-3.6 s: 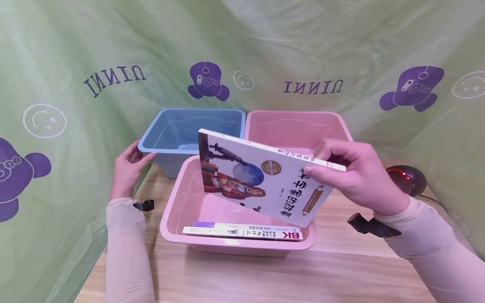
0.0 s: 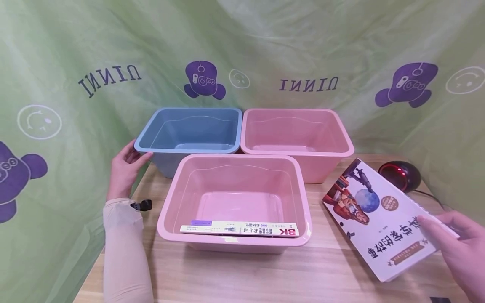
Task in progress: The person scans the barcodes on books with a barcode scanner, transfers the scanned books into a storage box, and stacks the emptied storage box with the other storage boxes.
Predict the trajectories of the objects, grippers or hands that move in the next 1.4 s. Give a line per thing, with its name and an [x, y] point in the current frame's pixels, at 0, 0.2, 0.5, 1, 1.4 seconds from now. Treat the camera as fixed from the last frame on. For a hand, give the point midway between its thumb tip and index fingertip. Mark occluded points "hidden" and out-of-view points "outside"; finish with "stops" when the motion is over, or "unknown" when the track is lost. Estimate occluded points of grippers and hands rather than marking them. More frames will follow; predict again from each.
white book with astronomer illustration: [383, 219] [385, 219] [376, 190] [360, 138] hidden

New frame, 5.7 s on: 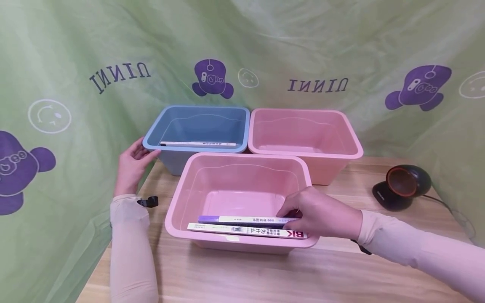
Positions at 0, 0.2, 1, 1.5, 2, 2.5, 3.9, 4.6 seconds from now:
purple book: [249, 221] [249, 221] [245, 213] [261, 187] [293, 157] [339, 168] [385, 223] [386, 209]
right hand: [282, 227] [280, 228] [277, 215] [302, 185] [347, 159] [392, 170] [433, 226] [436, 214]

